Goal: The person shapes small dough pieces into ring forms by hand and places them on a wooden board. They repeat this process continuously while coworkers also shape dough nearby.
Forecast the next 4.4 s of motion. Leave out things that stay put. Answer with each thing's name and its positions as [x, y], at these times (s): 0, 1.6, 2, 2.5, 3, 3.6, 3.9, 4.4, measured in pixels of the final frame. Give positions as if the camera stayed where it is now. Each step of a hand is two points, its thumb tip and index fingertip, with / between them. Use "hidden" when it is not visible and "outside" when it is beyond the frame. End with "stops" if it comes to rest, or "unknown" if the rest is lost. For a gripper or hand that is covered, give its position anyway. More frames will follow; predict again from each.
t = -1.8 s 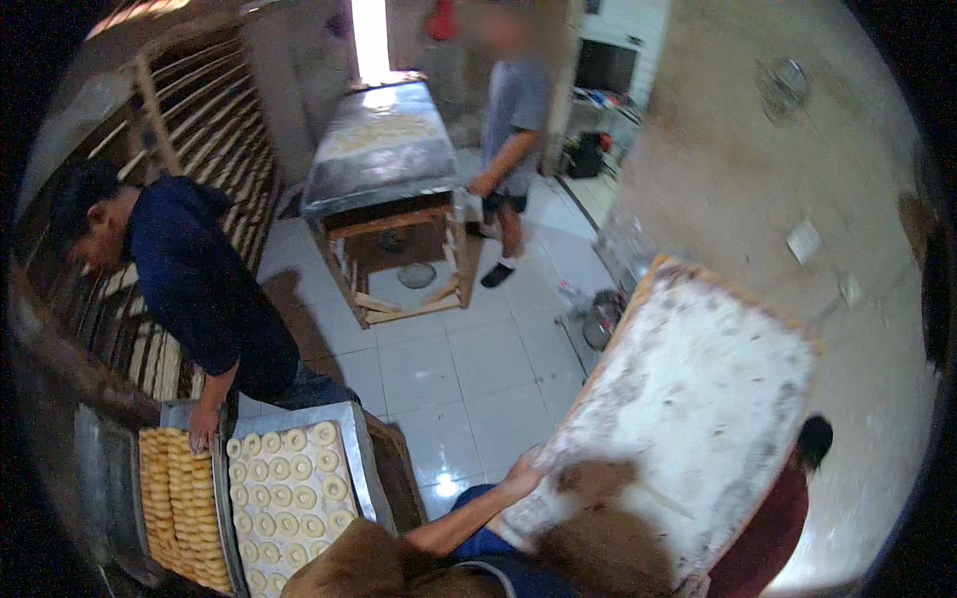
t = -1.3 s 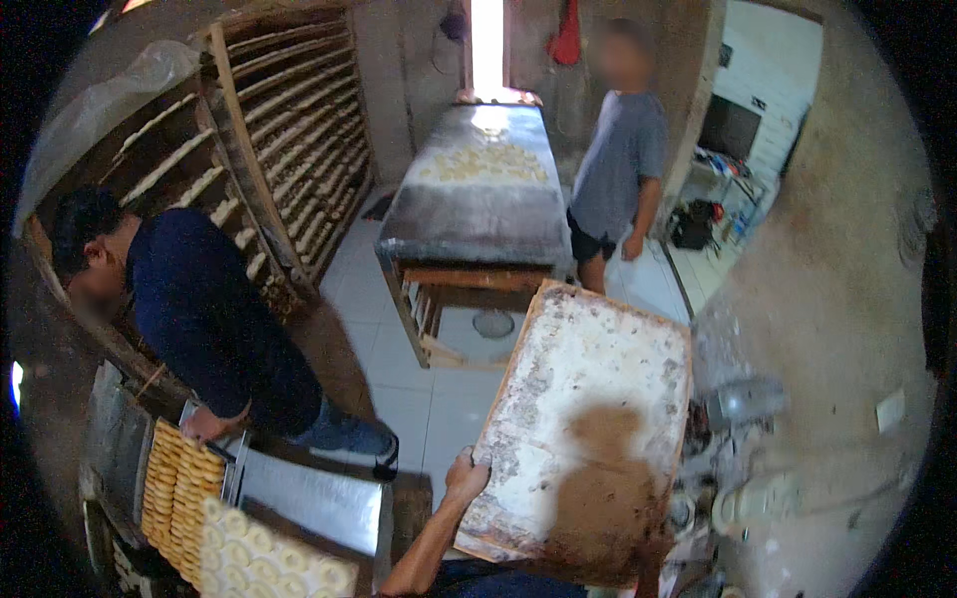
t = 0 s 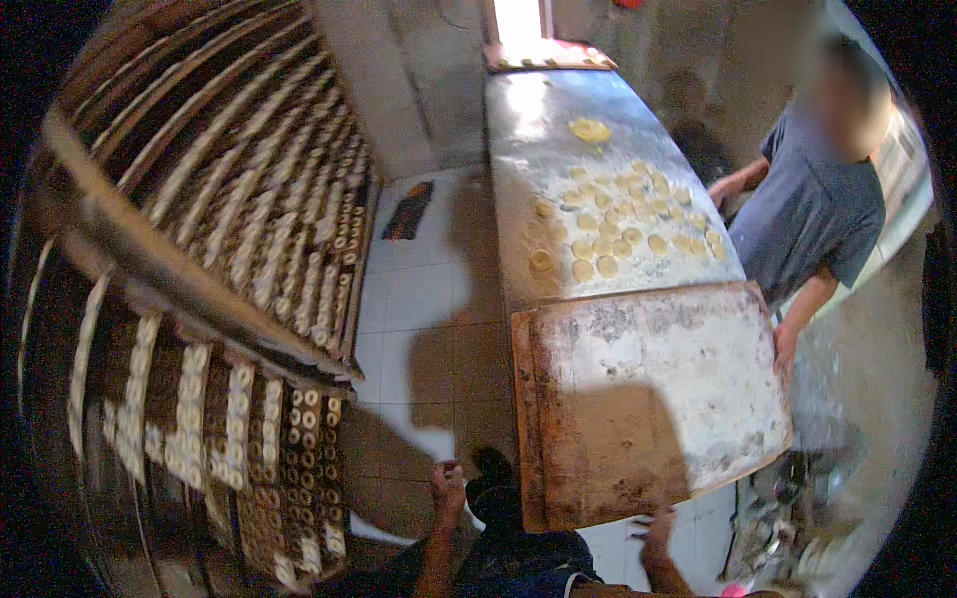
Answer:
dough ring: hidden [543, 196] [566, 225] [585, 262] [566, 281] [549, 310] [556, 324] [555, 321]
left hand: [458, 468]/[455, 467] [541, 208]/[558, 212] [580, 217]/[584, 227] [602, 250]/[601, 268] [591, 273]/[591, 292] [575, 311]/[586, 312] [567, 322]/[581, 319] [556, 265]/[563, 261]
right hand: [657, 501]/[640, 506] [534, 224]/[557, 227] [591, 243]/[571, 246] [594, 273]/[582, 282] [574, 280]/[564, 294] [551, 325]/[556, 327] [542, 350]/[574, 372] [592, 278]/[599, 284]

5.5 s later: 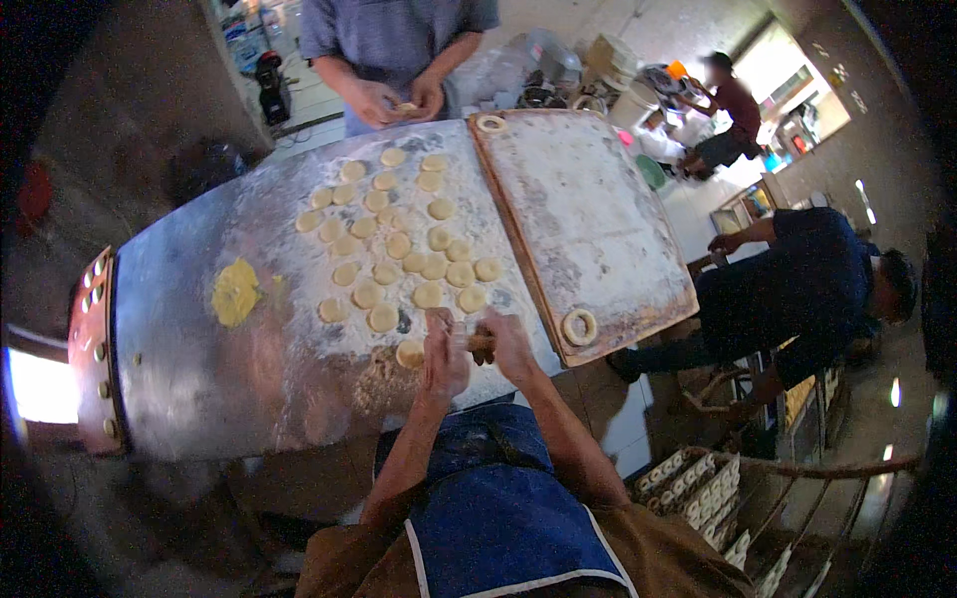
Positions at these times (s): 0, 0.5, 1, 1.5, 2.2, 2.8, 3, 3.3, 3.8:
dough ring: [478, 344] [501, 336] [553, 328] [573, 312] [563, 287] stops
dough ring: hidden hidden hidden hidden [481, 317] [458, 317] [452, 331] [461, 336] [502, 337]
left hand: [450, 327]/[441, 309] [490, 308]/[495, 311] [526, 298]/[540, 310] [526, 288]/[530, 298] [495, 312]/[484, 306] [454, 321]/[447, 308] [445, 337]/[431, 315] [427, 327]/[424, 310] [485, 317]/[489, 319]
right hand: [488, 309]/[479, 344] [513, 319]/[505, 339] [575, 316]/[562, 334] [586, 306]/[583, 303] [494, 269]/[498, 258] [464, 329]/[469, 294] [465, 312]/[449, 301] [486, 299]/[473, 330] [528, 312]/[510, 340]

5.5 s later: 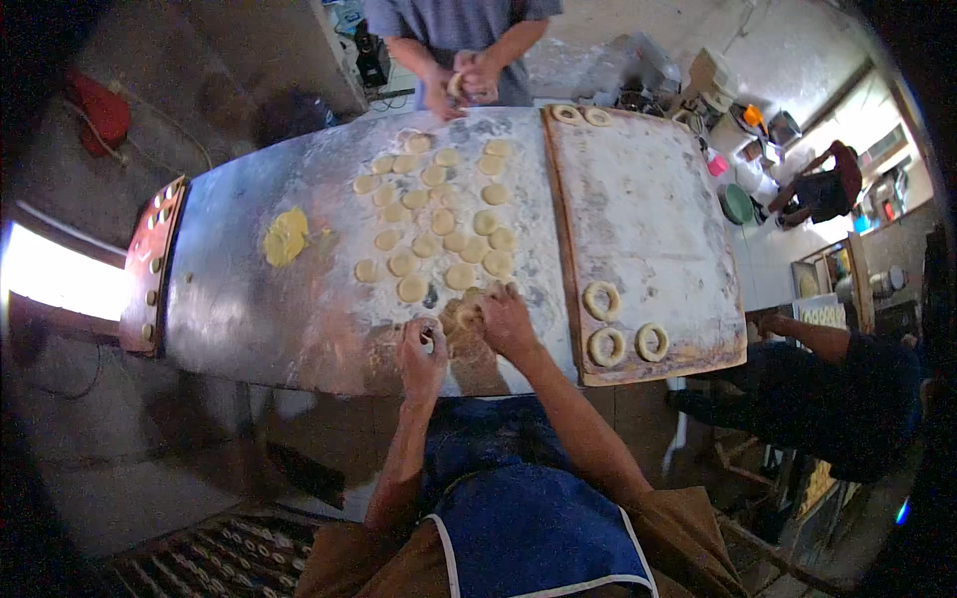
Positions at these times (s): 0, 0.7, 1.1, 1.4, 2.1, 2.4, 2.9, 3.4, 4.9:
dough ring: [426, 338] [493, 342] [514, 321] [548, 327] [641, 338] [651, 334] [636, 296] stops
dough ring: hidden hidden hidden hidden hidden hidden hidden [478, 301] [509, 325]
left hand: [439, 326]/[432, 323] [482, 355]/[489, 321] [498, 298]/[504, 294] [543, 307]/[547, 316] [613, 305]/[609, 303] [634, 306]/[624, 299] [630, 280]/[619, 268] [489, 292]/[481, 289] [489, 290]/[499, 307]
right hand: [481, 308]/[484, 297] [504, 326]/[496, 311] [522, 296]/[509, 324] [552, 313]/[542, 331] [631, 339]/[623, 354] [643, 333]/[634, 339] [653, 311]/[668, 291] [530, 287]/[534, 275] [521, 307]/[505, 324]

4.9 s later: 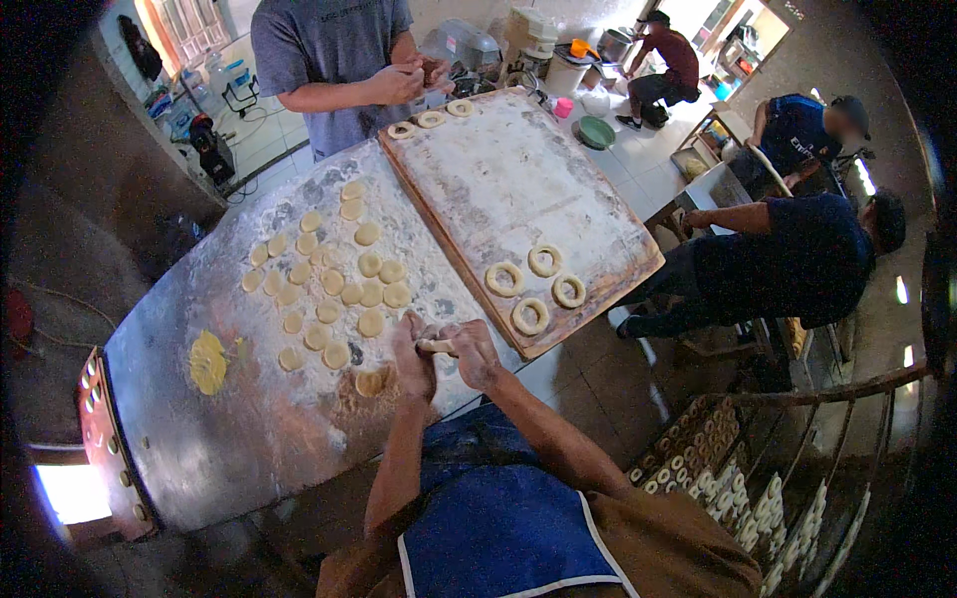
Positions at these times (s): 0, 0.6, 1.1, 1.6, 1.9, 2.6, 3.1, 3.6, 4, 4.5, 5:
dough ring: [437, 345] [536, 311] [606, 296] [606, 274] [595, 273] stops
dough ring: [368, 383] [368, 383] [368, 383] [368, 383] [368, 383] [367, 385] [389, 372] [384, 375] [428, 341] [500, 325] [543, 283]
left hand: [405, 324]/[421, 335] [508, 292]/[510, 284] [586, 266]/[583, 273] [567, 259]/[566, 262] [581, 263]/[571, 254] [360, 393]/[347, 385] [386, 383]/[383, 371] [395, 389]/[382, 360] [417, 331]/[420, 326] [469, 297]/[484, 298] [541, 268]/[547, 280]
right hand: [439, 325]/[434, 347] [534, 307]/[518, 305] [595, 297]/[589, 302] [605, 284]/[611, 266] [607, 298]/[628, 269] [554, 340]/[551, 327] [392, 383]/[391, 354] [389, 355]/[386, 346] [431, 319]/[435, 341] [498, 313]/[499, 325] [567, 284]/[568, 301]

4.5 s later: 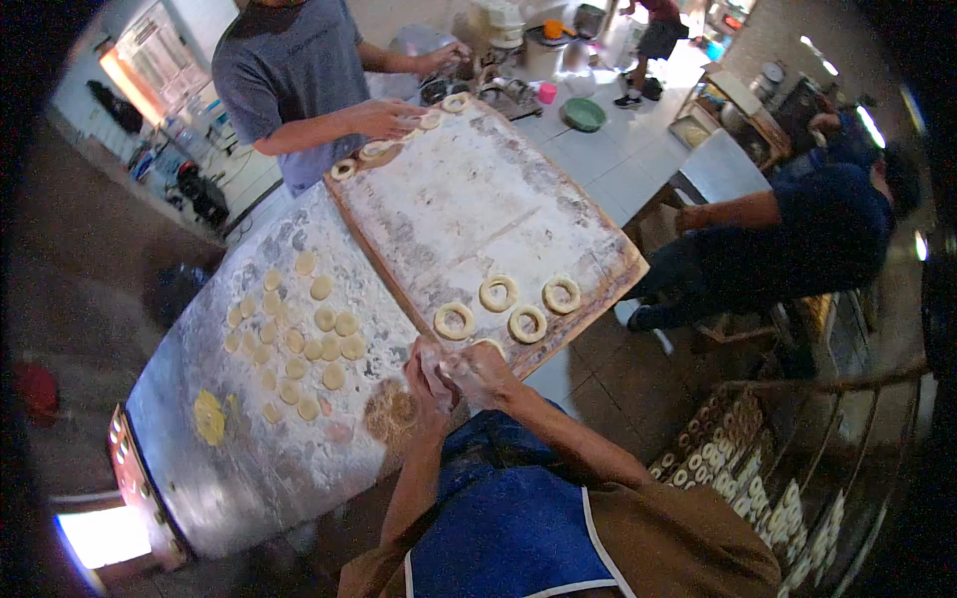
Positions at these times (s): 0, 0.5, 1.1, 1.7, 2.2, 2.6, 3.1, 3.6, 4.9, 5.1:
dough ring: [449, 374] [496, 320] [545, 263] [537, 265] stops
dough ring: hidden hidden hidden hidden [357, 358] [340, 394] [352, 417] [381, 392] [585, 305] [598, 277]
left hand: [417, 346]/[436, 343] [491, 305]/[500, 317] [514, 254]/[501, 247] [410, 313]/[396, 306] [358, 364]/[350, 351] [336, 402]/[338, 389] [347, 420]/[322, 382] [358, 371]/[366, 373] [573, 275]/[570, 289] [579, 244]/[574, 250]
right hand: [446, 361]/[455, 369] [514, 324]/[524, 338] [553, 264]/[572, 240] [548, 266]/[557, 242] [372, 366]/[369, 342] [347, 397]/[346, 363] [338, 395]/[341, 367] [382, 364]/[389, 388] [602, 297]/[596, 298] [602, 284]/[615, 263]

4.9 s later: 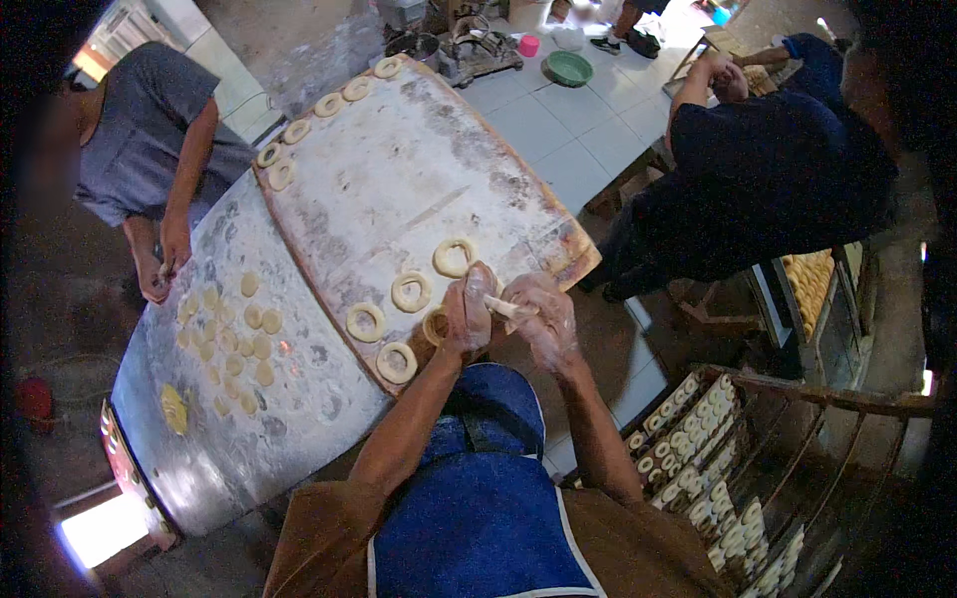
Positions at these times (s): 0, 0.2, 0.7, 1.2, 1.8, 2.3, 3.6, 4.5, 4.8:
dough ring: [507, 309] [535, 271] [523, 266] stops
dough ring: hidden hidden hidden [255, 418] [280, 403] [272, 409] [453, 301] [558, 241] [571, 245]
left hand: [499, 271]/[499, 284] [514, 232]/[510, 237] [487, 262]/[472, 243] [261, 406]/[252, 406] [270, 416]/[271, 404] [264, 416]/[258, 395] [427, 273]/[438, 277] [553, 231]/[540, 217] [423, 281]/[412, 262]
right hand: [521, 308]/[518, 305] [536, 282]/[558, 255] [537, 261]/[556, 241] [482, 298]/[496, 273] [281, 410]/[273, 383] [264, 388]/[265, 379] [449, 296]/[444, 298] [574, 245]/[604, 223] [592, 270]/[618, 247]

